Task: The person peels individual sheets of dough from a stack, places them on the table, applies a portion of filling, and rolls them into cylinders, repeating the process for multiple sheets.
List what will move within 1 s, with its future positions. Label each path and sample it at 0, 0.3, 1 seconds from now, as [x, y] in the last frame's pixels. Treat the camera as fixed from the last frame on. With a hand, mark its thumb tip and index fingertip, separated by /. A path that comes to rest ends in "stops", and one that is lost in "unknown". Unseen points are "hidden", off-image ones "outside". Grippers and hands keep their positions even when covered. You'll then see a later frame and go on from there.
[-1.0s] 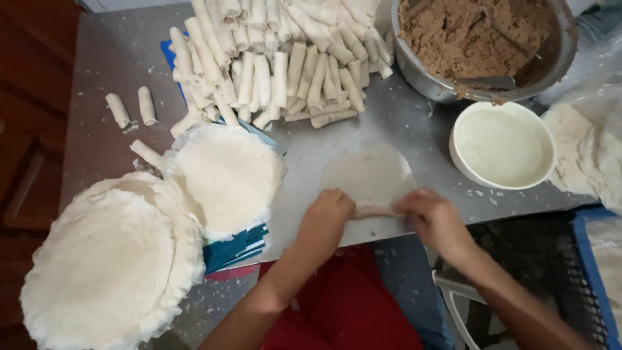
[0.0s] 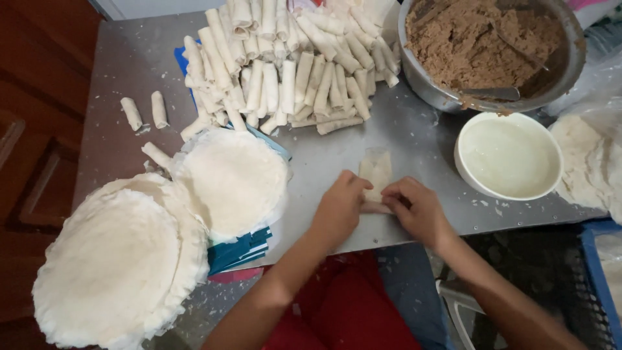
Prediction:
thin dough wrapper with filling: [375, 187] [376, 181] [376, 173]
left hand: [362, 200]/[371, 196] [368, 196]/[374, 197] [367, 169]/[368, 172]
right hand: [386, 201]/[383, 199] [381, 199]/[382, 201] [384, 175]/[381, 175]

